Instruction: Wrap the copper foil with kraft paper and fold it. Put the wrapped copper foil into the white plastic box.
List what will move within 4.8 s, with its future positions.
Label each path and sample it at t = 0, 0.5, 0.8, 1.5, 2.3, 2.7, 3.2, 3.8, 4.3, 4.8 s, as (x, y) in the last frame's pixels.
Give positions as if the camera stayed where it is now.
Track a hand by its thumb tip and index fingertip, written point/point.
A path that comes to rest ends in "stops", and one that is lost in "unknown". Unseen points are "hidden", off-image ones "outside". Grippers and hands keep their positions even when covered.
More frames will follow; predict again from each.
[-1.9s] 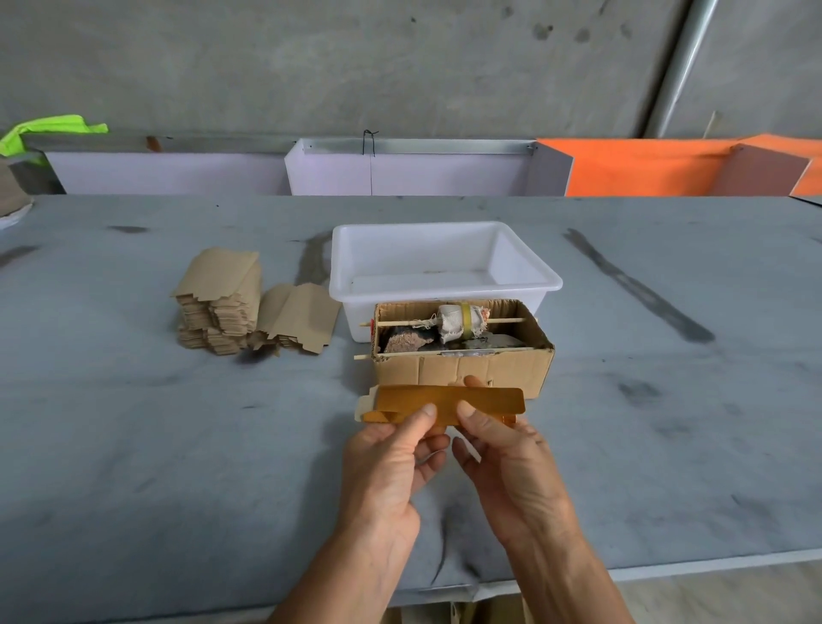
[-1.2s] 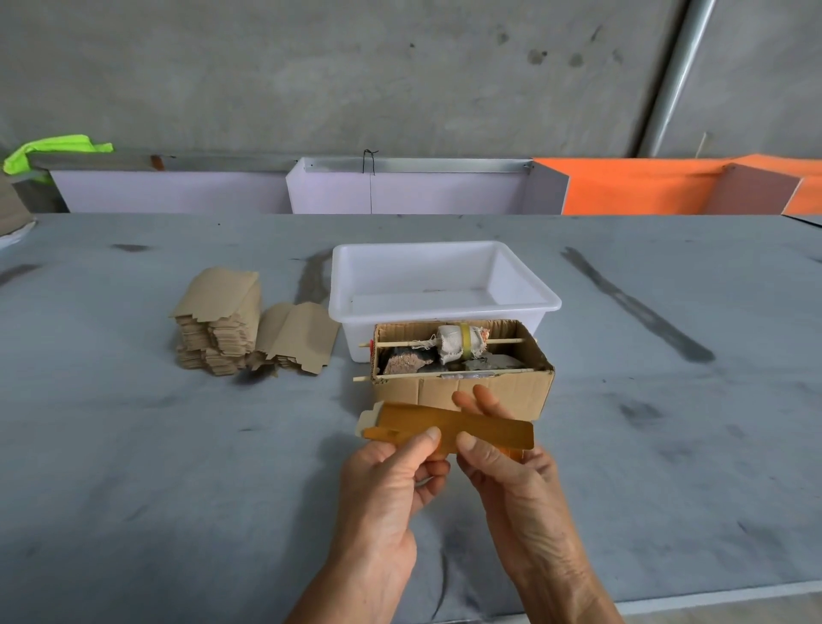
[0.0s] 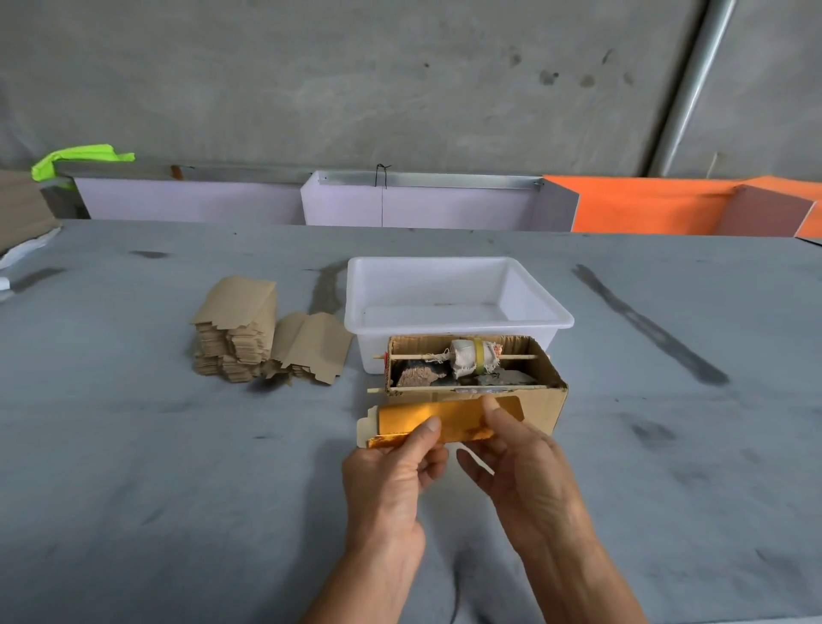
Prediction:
copper foil kraft sheet: (443, 421) (450, 394) (450, 387) (409, 288) (396, 313) stops
copper foil kraft sheet: hidden hidden hidden hidden (316, 338) (305, 336) (398, 400) (444, 450) (452, 487) (453, 488)
left hand: (436, 423)/(433, 426) (401, 392)/(395, 402) (399, 393)/(399, 403) (309, 347)/(331, 349) (248, 361)/(262, 359) (251, 367)/(265, 360) (356, 377)/(349, 367) (394, 441)/(392, 449) (414, 515)/(411, 515) (415, 501)/(400, 512)
right hand: (471, 406)/(472, 409) (448, 404)/(467, 408) (438, 402)/(440, 407) (419, 287)/(416, 288) (302, 366)/(303, 365) (287, 398)/(302, 403) (429, 391)/(429, 381) (507, 452)/(495, 465) (494, 523)/(500, 531) (485, 511)/(502, 512)

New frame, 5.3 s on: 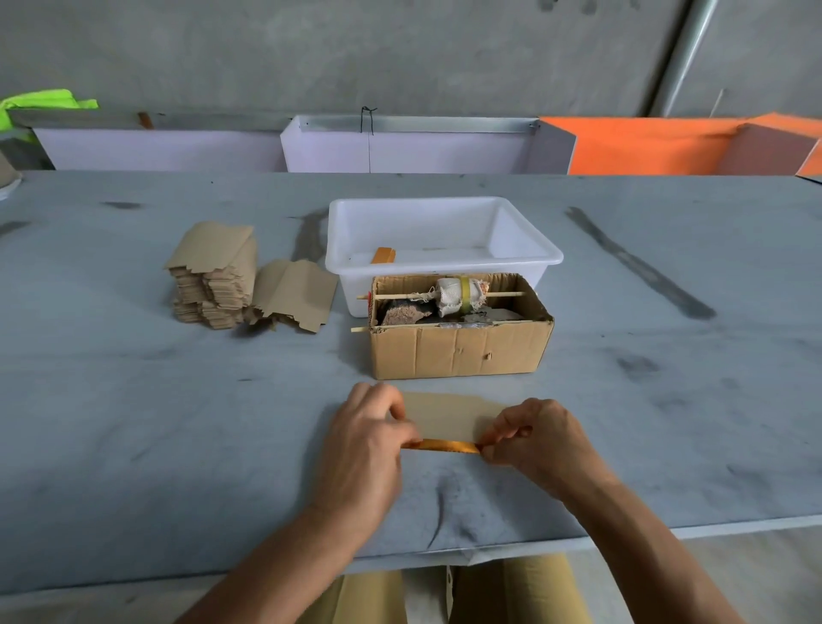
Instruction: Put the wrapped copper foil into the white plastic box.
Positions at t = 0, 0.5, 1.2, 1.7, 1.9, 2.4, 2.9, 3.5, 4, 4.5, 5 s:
copper foil kraft sheet: (448, 422) (444, 415) (441, 417) (434, 433) (429, 437) (422, 435) (426, 438) (434, 438) (427, 439) (425, 398) (449, 379)
left hand: (393, 434)/(415, 445) (399, 493)/(417, 487) (406, 384)/(403, 379) (422, 414)/(401, 391) (419, 420)/(407, 395) (400, 398)/(412, 393) (373, 439)/(378, 443) (403, 408)/(408, 411) (393, 418)/(403, 388) (383, 403)/(389, 399) (396, 389)/(387, 383)
right hand: (478, 450)/(476, 445) (452, 502)/(441, 496) (476, 397)/(474, 395) (469, 405)/(453, 394) (464, 405)/(447, 380) (453, 395)/(437, 393) (478, 431)/(464, 436) (456, 413)/(431, 408) (456, 459)/(454, 416) (506, 384)/(515, 360) (496, 389)/(485, 403)

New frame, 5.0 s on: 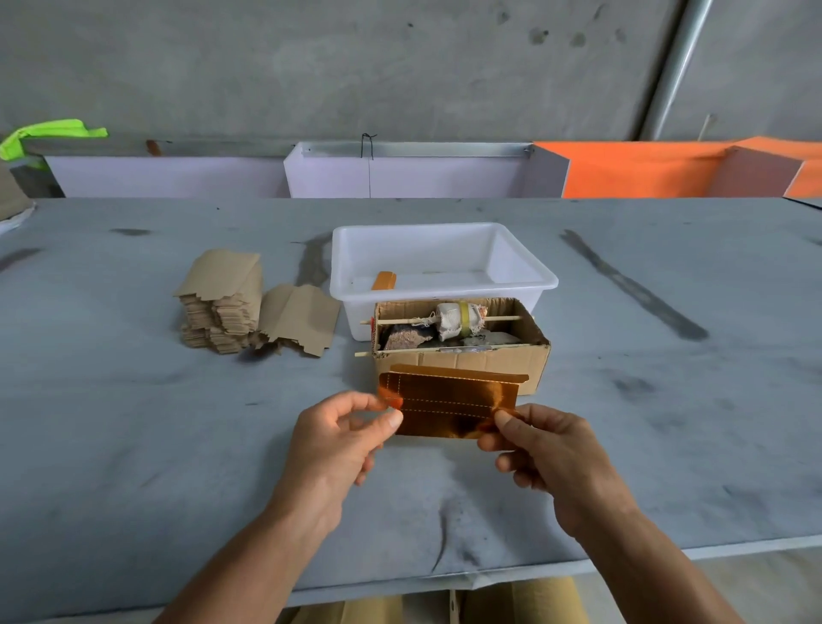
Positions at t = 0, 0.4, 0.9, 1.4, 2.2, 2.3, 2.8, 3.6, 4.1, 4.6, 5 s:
left hand: (399, 413)/(390, 407) (413, 414)/(411, 422) (406, 418)/(405, 420) (413, 404)/(390, 382) (431, 401)/(412, 389) (415, 392)/(412, 391) (408, 376)/(409, 376) (432, 421)/(438, 398) (450, 432)/(445, 386) (434, 447)/(435, 394) (442, 409)/(436, 400)
right hand: (495, 413)/(485, 426) (488, 417)/(480, 423) (485, 429)/(485, 429) (483, 405)/(503, 387) (472, 417)/(466, 404) (480, 418)/(470, 406) (495, 405)/(486, 402) (464, 426)/(453, 417) (458, 417)/(452, 421) (464, 418)/(474, 420) (448, 410)/(454, 413)

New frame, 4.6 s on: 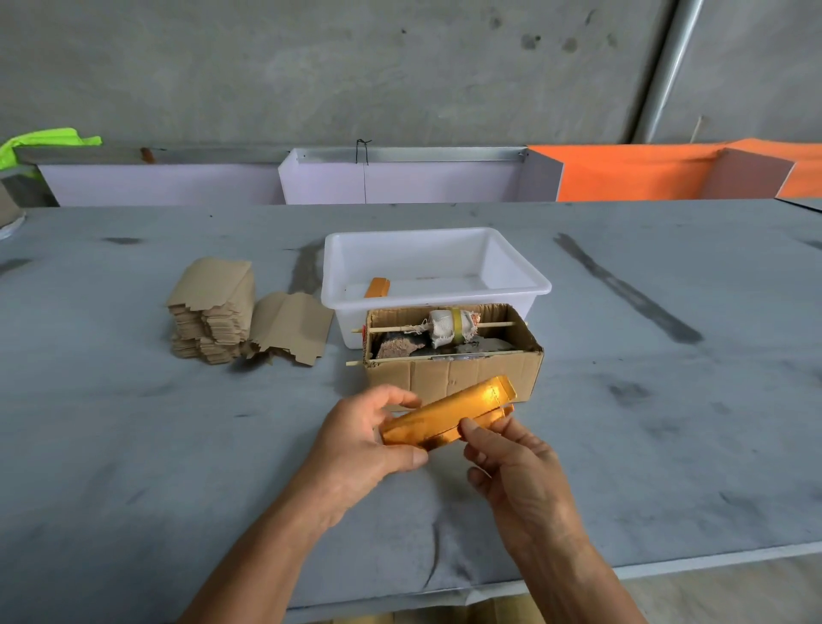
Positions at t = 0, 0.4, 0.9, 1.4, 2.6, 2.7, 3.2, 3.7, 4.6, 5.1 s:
copper foil kraft sheet: (450, 414) (431, 401) (428, 391) (424, 394) (429, 393) (431, 394) (436, 397) (436, 396) (426, 395) (419, 394)
left hand: (426, 458)/(426, 404) (433, 420)/(427, 410) (422, 397)/(423, 392) (419, 400)/(419, 399) (427, 400)/(424, 388) (430, 401)/(425, 388) (435, 404)/(428, 393) (433, 402)/(427, 393) (422, 400)/(423, 401) (418, 399)/(420, 394)
right hand: (456, 428)/(466, 430) (440, 420)/(446, 423) (495, 326)/(487, 319) (458, 343)/(463, 341) (468, 343)/(465, 325) (470, 345)/(475, 324) (473, 350)/(475, 327) (469, 376)/(485, 361) (461, 400)/(479, 388) (428, 410)/(446, 400)

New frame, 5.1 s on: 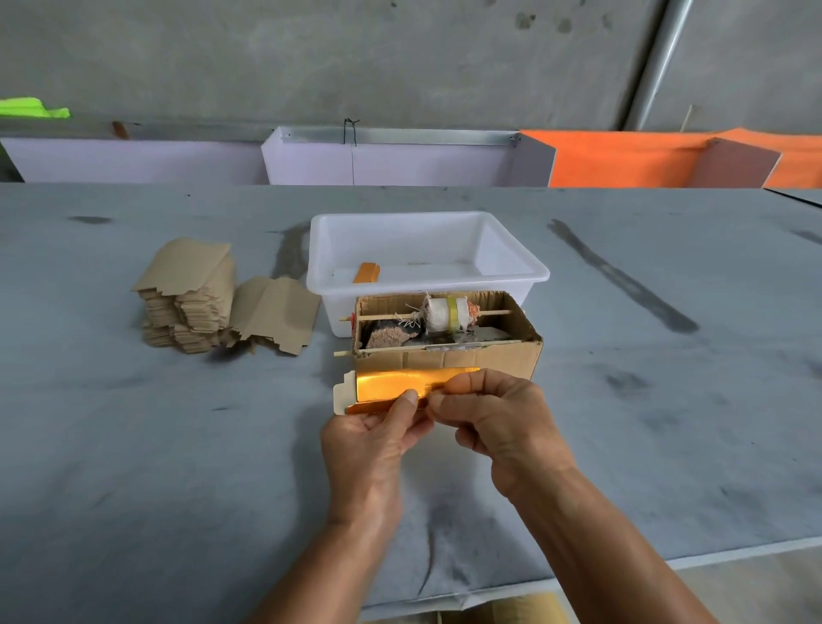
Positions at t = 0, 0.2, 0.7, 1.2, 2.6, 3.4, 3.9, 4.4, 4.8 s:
copper foil kraft sheet: (414, 387) (411, 392) (395, 389) (400, 389) (388, 382) (410, 377) (436, 387) (456, 385) (459, 381)
left hand: (413, 391)/(414, 386) (412, 394)/(411, 389) (402, 395)/(396, 388) (405, 398)/(397, 391) (405, 382)/(385, 377) (417, 372)/(400, 376) (441, 384)/(413, 375) (460, 379)/(432, 371) (433, 393)/(420, 389)
right hand: (423, 404)/(443, 393) (421, 407)/(441, 397) (411, 411)/(428, 396) (414, 410)/(427, 398) (408, 410)/(415, 400) (419, 401)/(443, 401) (439, 403)/(446, 400) (459, 399)/(458, 383) (468, 392)/(473, 399)

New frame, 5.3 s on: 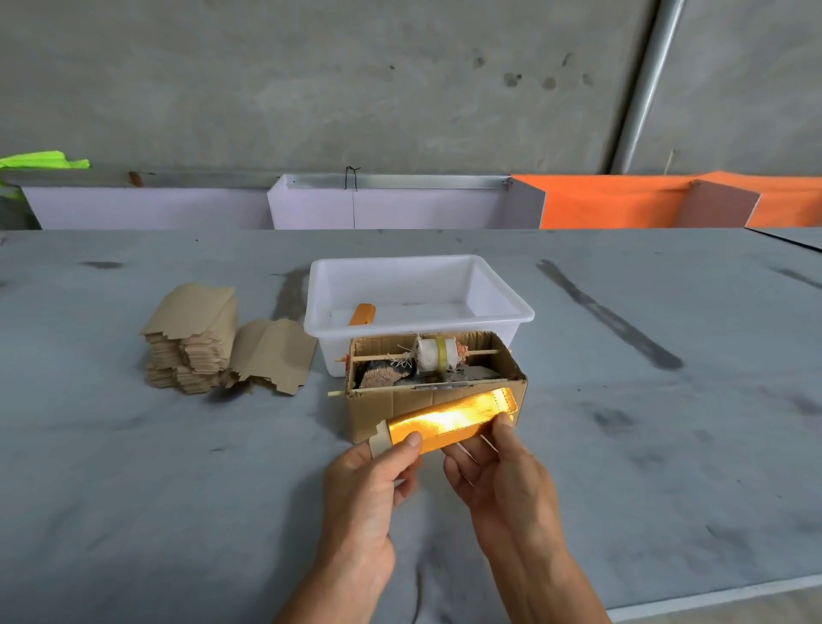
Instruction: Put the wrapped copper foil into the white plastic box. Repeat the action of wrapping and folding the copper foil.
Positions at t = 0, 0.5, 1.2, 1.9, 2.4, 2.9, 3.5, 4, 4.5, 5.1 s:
copper foil kraft sheet: (446, 421) (434, 366) (389, 282) (364, 315) stops
copper foil kraft sheet: hidden hidden hidden (269, 333) (278, 338) (282, 344) (344, 402) (423, 492) (429, 501) (429, 503)
left hand: (420, 438)/(417, 440) (380, 383)/(386, 364) (316, 326)/(322, 308) (276, 362)/(280, 344) (237, 398)/(230, 370) (247, 389)/(246, 372) (301, 359)/(295, 350) (388, 502)/(376, 529) (394, 520)/(388, 529) (392, 518)/(369, 536)
right hand: (486, 410)/(465, 416) (466, 351)/(461, 359) (391, 265)/(399, 255) (279, 297)/(269, 302) (264, 364)/(266, 359) (264, 373)/(274, 374) (367, 358)/(361, 357) (466, 502)/(469, 513) (467, 505)/(473, 513) (468, 505)/(484, 516)

